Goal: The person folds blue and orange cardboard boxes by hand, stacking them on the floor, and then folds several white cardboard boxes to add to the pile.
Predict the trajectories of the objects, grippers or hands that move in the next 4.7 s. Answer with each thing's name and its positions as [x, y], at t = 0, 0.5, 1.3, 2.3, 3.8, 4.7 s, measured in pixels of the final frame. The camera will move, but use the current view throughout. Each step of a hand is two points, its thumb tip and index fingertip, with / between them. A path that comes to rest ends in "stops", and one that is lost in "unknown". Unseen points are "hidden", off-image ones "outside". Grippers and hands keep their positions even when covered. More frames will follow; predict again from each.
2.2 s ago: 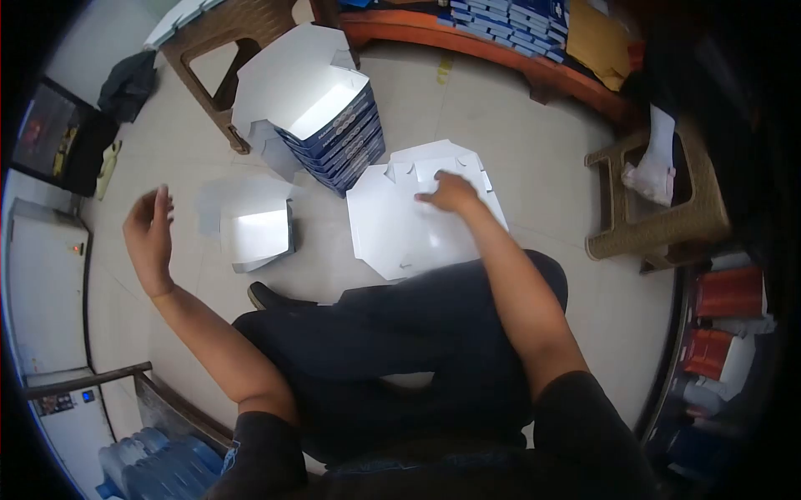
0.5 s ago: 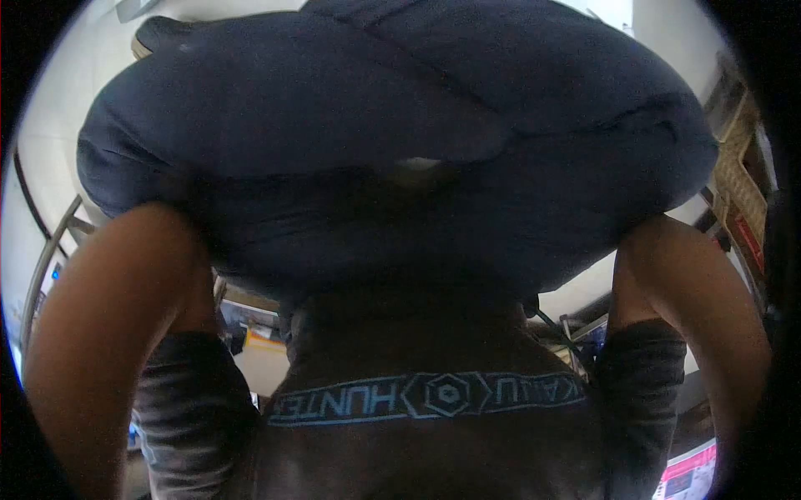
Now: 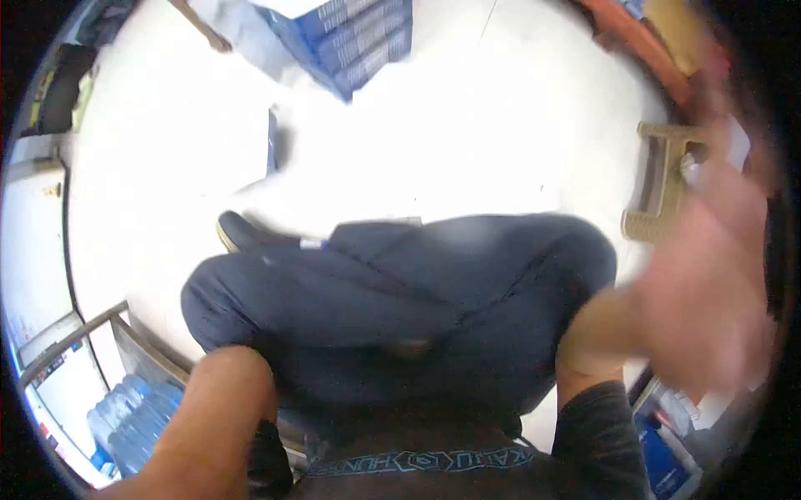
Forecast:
blue and orange cardboard box with white inside: hidden [422, 144] [424, 143] [434, 144] [736, 333] outside

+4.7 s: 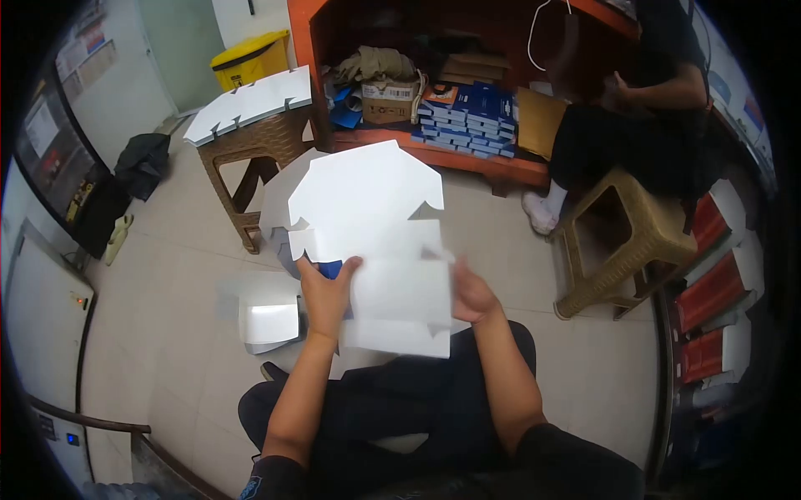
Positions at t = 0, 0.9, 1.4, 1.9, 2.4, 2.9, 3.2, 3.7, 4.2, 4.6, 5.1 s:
blue and orange cardboard box with white inside: [376, 247] [369, 305] [374, 250] [397, 271] [383, 252] [362, 253] [365, 276] [341, 268] [320, 257] [325, 265] [326, 288]
left hand: [357, 259]/[315, 252] [374, 280]/[364, 264] [394, 302]/[385, 273] [388, 320]/[400, 295] [405, 312]/[403, 306] [344, 269]/[337, 254] [372, 284]/[351, 254] [356, 284]/[349, 266] [335, 278]/[339, 263] [331, 277]/[331, 258] [357, 316]/[354, 304]
right hand: [461, 260]/[414, 254] [388, 300]/[386, 273] [411, 270]/[406, 250] [412, 279]/[408, 268] [424, 258]/[410, 253] [423, 325]/[423, 255] [457, 271]/[448, 243] [419, 310]/[408, 296] [398, 333]/[385, 316] [397, 339]/[385, 328] [386, 343]/[375, 333]

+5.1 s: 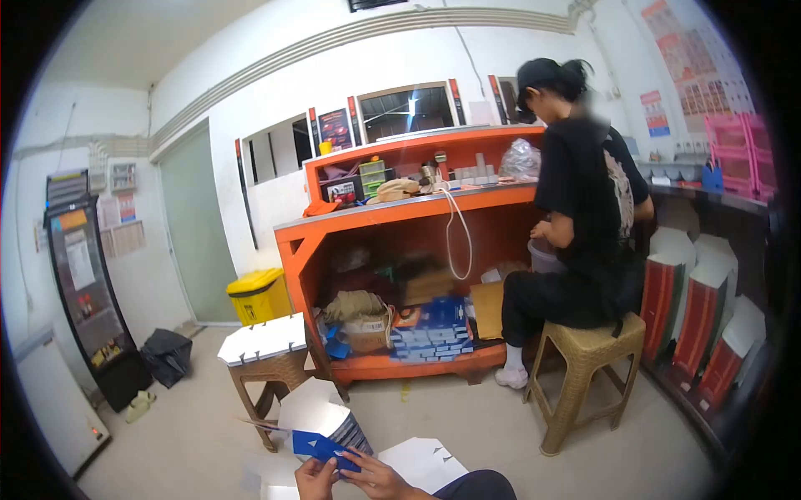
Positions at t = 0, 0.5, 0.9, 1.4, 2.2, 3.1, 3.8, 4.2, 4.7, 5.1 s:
blue and orange cardboard box with white inside: [315, 447] [317, 460] [335, 461] [336, 439] [325, 427] [328, 430] [334, 408] [324, 432] stops
left hand: [334, 463]/[332, 457] [330, 472]/[320, 457] [340, 468]/[329, 456] [349, 450]/[337, 437] [311, 441]/[305, 420] [344, 459]/[322, 419] [289, 437]/[277, 425] [321, 440]/[309, 428] [303, 436]/[294, 425] [304, 432]/[301, 427]
right hand: [354, 479]/[344, 470] [366, 485]/[360, 475] [377, 478]/[372, 468] [373, 461]/[366, 444] [337, 429]/[334, 416] [334, 438]/[326, 431] [340, 429]/[341, 425] [329, 450]/[326, 435] [334, 443]/[329, 430] [331, 443]/[325, 429]

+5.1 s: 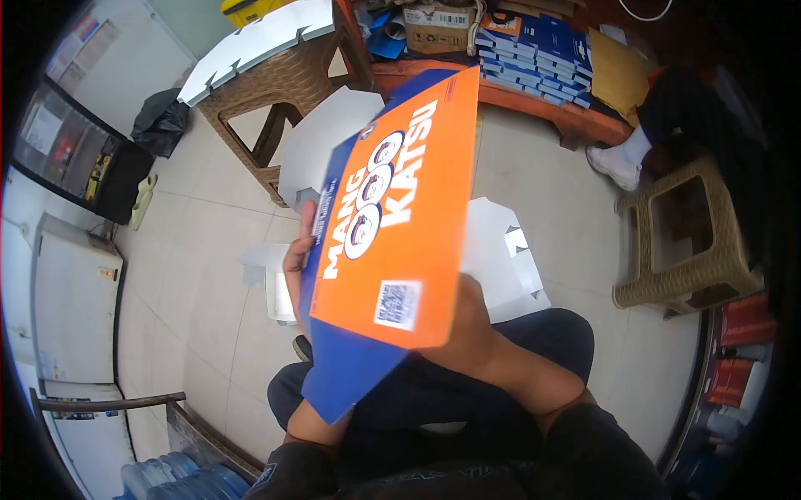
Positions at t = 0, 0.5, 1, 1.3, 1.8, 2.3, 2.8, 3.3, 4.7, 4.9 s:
blue and orange cardboard box with white inside: [376, 244] [318, 225] [332, 220] [335, 222] [358, 236] [443, 234] [412, 263] [430, 257] [261, 284] [285, 285]
left hand: [322, 263]/[313, 242] [303, 278]/[288, 261] [312, 282]/[297, 253] [321, 272]/[297, 249] [344, 275]/[297, 231] [410, 316]/[327, 228] [402, 298]/[376, 233] [389, 287]/[366, 248] [210, 290]/[208, 278] [242, 281]/[235, 281]
right hand: [392, 297]/[380, 259] [396, 288]/[389, 276] [404, 272]/[397, 269] [403, 278]/[396, 271] [392, 288]/[392, 266] [400, 318]/[395, 266] [441, 256]/[442, 234] [411, 291]/[423, 269] [526, 171]/[528, 172] [515, 215]/[530, 212]

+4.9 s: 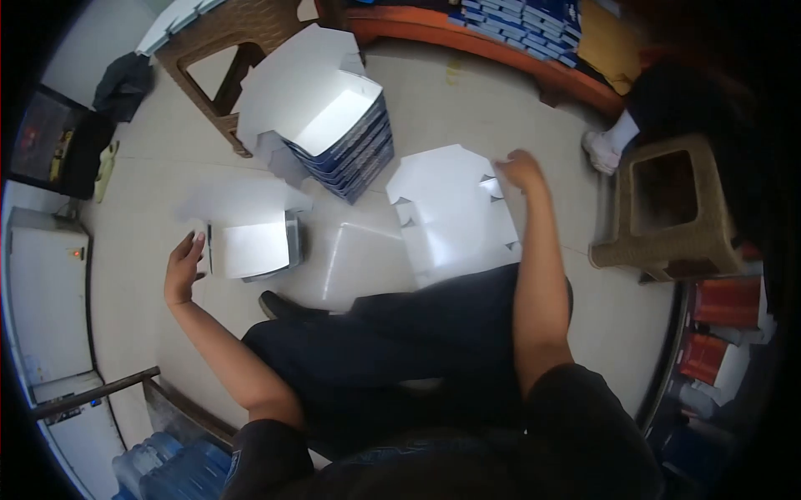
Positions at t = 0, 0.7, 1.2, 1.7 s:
flat white cardboard box blanks: [453, 215] [441, 208] [503, 80] [177, 257]
left hand: [201, 238]/[196, 238] [165, 212]/[152, 204] [204, 204]/[193, 187] [175, 254]/[161, 207]
right hand: [492, 163]/[507, 161] [489, 185]/[496, 169] [624, 148]/[640, 125] [457, 136]/[459, 97]

